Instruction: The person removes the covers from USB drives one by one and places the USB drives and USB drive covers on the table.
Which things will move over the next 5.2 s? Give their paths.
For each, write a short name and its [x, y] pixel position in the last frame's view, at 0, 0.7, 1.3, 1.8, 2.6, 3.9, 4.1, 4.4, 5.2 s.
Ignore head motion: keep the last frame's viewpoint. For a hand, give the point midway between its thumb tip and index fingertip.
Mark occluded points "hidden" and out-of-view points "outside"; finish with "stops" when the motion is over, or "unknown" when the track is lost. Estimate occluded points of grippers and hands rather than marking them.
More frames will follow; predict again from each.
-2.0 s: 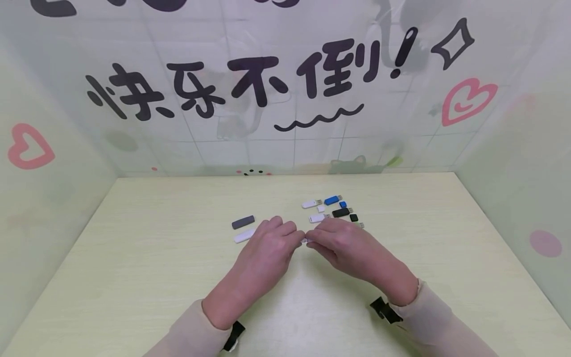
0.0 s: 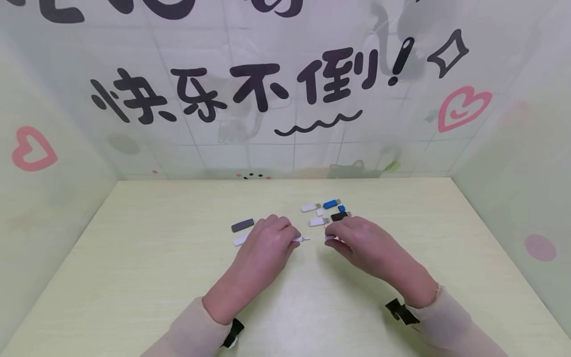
white USB drive: [300, 240] [310, 234] [324, 236] stops
white USB cap: [329, 238] [343, 239] [354, 242] [357, 243] [354, 245] [342, 243] stops
left hand: [291, 241] [299, 235] [311, 236] [316, 235] [318, 236] [295, 228] [286, 232] [273, 235] [260, 234]
right hand: [320, 243] [335, 243] [345, 245] [348, 247] [346, 248] [334, 246] stops

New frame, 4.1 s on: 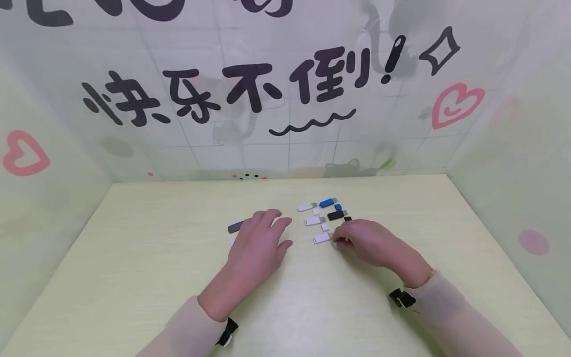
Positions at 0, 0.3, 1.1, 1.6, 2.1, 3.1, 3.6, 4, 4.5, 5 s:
gray USB drive: [236, 227] [236, 227] [236, 227] [236, 227] [236, 227] [241, 224] [241, 225] [241, 225] [241, 222] [257, 222]
gray USB cap: [247, 223] [247, 223] [247, 223] [247, 223] [247, 223] [247, 223] [247, 223] [246, 224] [247, 221] [263, 220]
left hand: [281, 232] [269, 235] [256, 235] [247, 229] [236, 221] [231, 225] [230, 227] [230, 229] [231, 225] [245, 225]
right hand: [328, 246] [327, 246] [326, 245] [326, 243] [320, 238] [313, 236] [313, 236] [313, 236] [312, 236] [309, 233]

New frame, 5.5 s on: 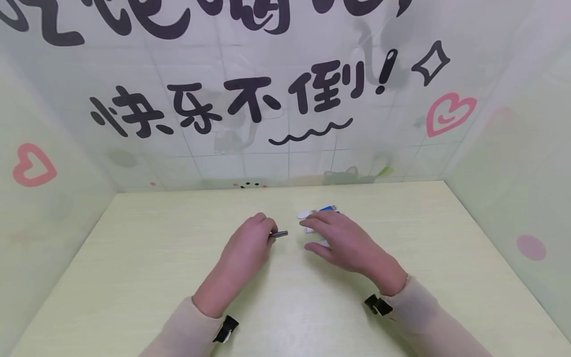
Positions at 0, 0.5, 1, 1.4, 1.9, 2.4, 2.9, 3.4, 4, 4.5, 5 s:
gray USB drive: [277, 234] [290, 239] stops
gray USB cap: [285, 233] [298, 238] stops
left hand: [266, 238] [278, 243] [281, 240] [282, 240] [283, 240] stops

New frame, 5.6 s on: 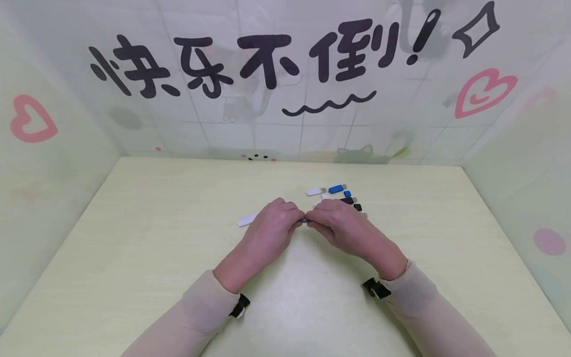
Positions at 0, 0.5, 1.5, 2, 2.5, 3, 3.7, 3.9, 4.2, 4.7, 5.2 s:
gray USB drive: [302, 220] [302, 220] [302, 220] [302, 220] [303, 220] [300, 219] [294, 212] [292, 209] [289, 203] [289, 195] [293, 195]
gray USB cap: [308, 220] [308, 220] [309, 220] [310, 220] [311, 220] [313, 220] [319, 218] [321, 218] [326, 220] [335, 223] [341, 228]
left hand: [296, 223] [296, 223] [295, 221] [295, 221] [295, 221] [292, 220] [285, 215] [284, 212] [280, 206] [279, 200] [280, 198]
right hand: [299, 224] [299, 224] [300, 224] [300, 224] [300, 224] [303, 224] [310, 223] [313, 224] [318, 226] [326, 229] [331, 232]

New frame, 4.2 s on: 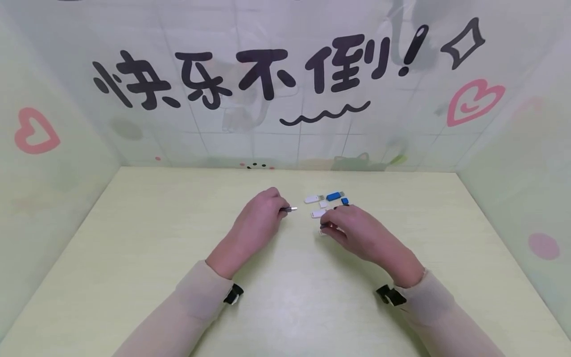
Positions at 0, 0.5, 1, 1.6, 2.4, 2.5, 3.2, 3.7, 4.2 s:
gray USB cap: [324, 226] [333, 229] [338, 234] [338, 236] [338, 235] [337, 235] [318, 222] [307, 207] [302, 209]
left hand: [279, 212] [277, 206] [278, 205] [280, 204] [280, 203] [280, 202] [279, 189] [266, 196] [256, 202]
right hand: [315, 232] [324, 234] [328, 237] [328, 240] [327, 240] [327, 240] [308, 227] [298, 212] [294, 210]

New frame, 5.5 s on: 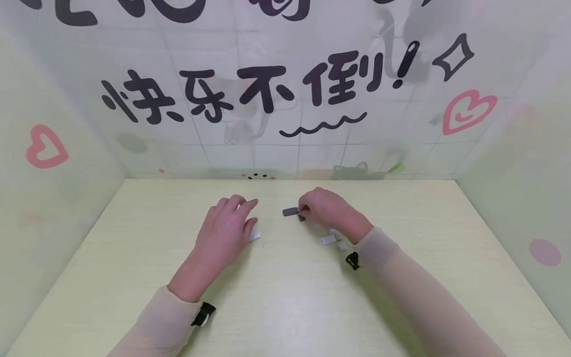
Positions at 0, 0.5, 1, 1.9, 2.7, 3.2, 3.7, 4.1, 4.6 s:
white capped USB drive: [254, 236] [254, 236] [254, 236] [253, 236] [254, 237] [269, 233] [284, 228] [296, 229] [300, 230]
left hand: [248, 211] [243, 219] [245, 225] [242, 237] [243, 237] unknown
right hand: [296, 214] [301, 214] [311, 220] [317, 232] [315, 233] [310, 231] [301, 229] [295, 229] [294, 232]

